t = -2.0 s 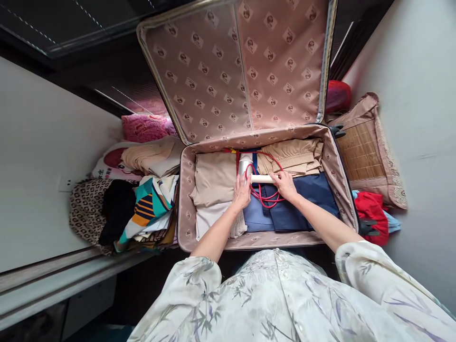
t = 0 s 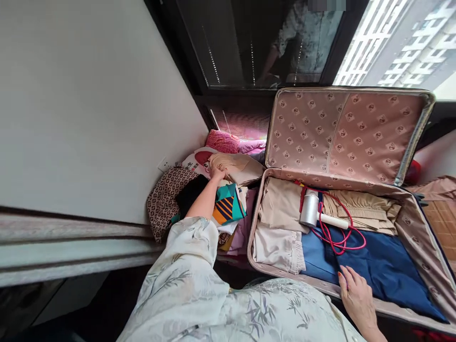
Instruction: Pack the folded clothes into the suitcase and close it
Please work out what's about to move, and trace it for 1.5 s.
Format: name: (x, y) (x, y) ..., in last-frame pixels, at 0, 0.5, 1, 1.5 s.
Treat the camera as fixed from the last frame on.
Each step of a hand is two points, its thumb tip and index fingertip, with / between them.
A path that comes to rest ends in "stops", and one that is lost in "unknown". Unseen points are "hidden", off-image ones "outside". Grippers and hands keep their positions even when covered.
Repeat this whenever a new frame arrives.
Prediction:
peach folded garment: (227, 164) (247, 183) (275, 209) (318, 248)
right hand: (338, 273)/(334, 261) (341, 271)/(338, 263) (340, 271)/(337, 262) (338, 253)/(318, 221)

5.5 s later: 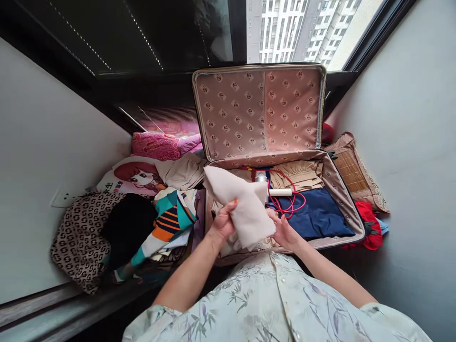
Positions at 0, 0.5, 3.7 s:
cream elastic-waist shorts: (182, 171) (182, 171) (191, 161)
right hand: (278, 212)/(263, 215) (316, 179)/(318, 163) (250, 209)/(243, 202)

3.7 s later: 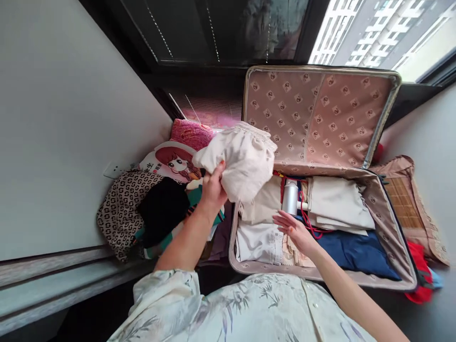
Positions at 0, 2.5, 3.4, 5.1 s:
cream elastic-waist shorts: (239, 160) (275, 238) (270, 234) (270, 234)
gray-blue shorts: hidden (228, 161) (228, 161) (242, 197)
left hand: (225, 161)/(223, 158) (252, 252)/(251, 229) (240, 193)/(242, 187) (261, 190)/(258, 192)

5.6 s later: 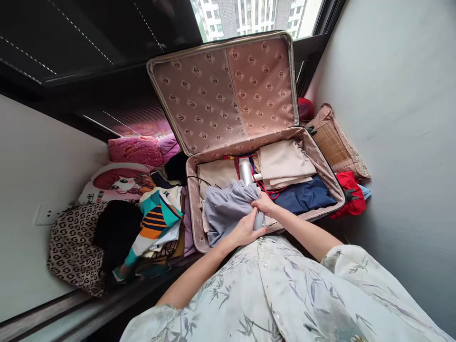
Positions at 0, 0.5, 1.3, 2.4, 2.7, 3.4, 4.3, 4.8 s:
gray-blue shorts: (229, 209) (298, 189) stops
red and light blue garment bundle: (349, 186) (349, 186) (349, 186) (349, 186) (349, 186) (349, 186) (336, 184) (382, 161)
left hand: (266, 228)/(263, 209) (281, 210)/(287, 198) (282, 212)/(283, 212) (286, 211)/(292, 193) (260, 217)/(260, 205) (247, 227)/(250, 221) (241, 223)/(242, 222) (243, 222)/(244, 221)

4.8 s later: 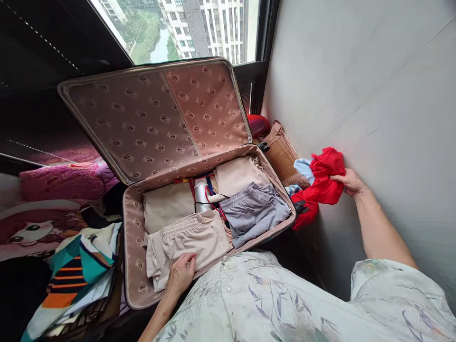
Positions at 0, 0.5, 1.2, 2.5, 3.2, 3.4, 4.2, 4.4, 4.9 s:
red and light blue garment bundle: (323, 175) (240, 173) (210, 184) stops
red and light blue garment bundle: (305, 211) (305, 211) (305, 211) (302, 205) (324, 195) (293, 190) (172, 208) (170, 206) (183, 200)
left hand: (193, 258)/(197, 256) (190, 260)/(196, 256) (190, 261)/(197, 256) (192, 259)/(194, 258) (194, 259)/(198, 258) (193, 260)/(199, 257) (161, 255)/(165, 241) (186, 226)/(183, 207) (197, 201)/(194, 189)
right hand: (326, 177)/(325, 172) (244, 174)/(243, 168) (203, 189)/(207, 180) (306, 205)/(306, 199) (322, 187)/(324, 183) (298, 181)/(297, 171) (194, 203)/(199, 189) (206, 223)/(206, 209) (282, 222)/(289, 211)

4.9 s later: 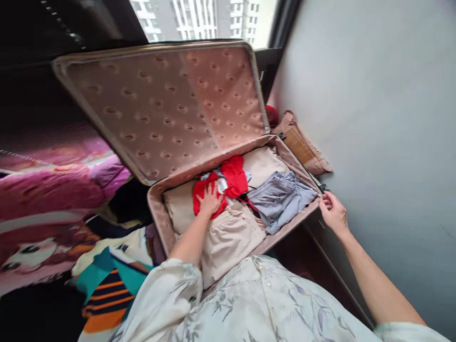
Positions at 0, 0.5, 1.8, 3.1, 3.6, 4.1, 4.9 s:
pale blue patterned garment: hidden (307, 183) hidden (246, 223) stops
dark navy garment: (128, 203) (128, 203) (128, 203) (128, 203) (136, 193) (130, 189) (48, 207)
left hand: (224, 193)/(217, 182) (224, 227)/(217, 219) (226, 245)/(226, 239) (138, 209)/(131, 204) (158, 200)/(155, 195) (119, 193)/(120, 184) outside/(11, 190)
right hand: (320, 202)/(322, 192) (313, 193)/(316, 184) unknown

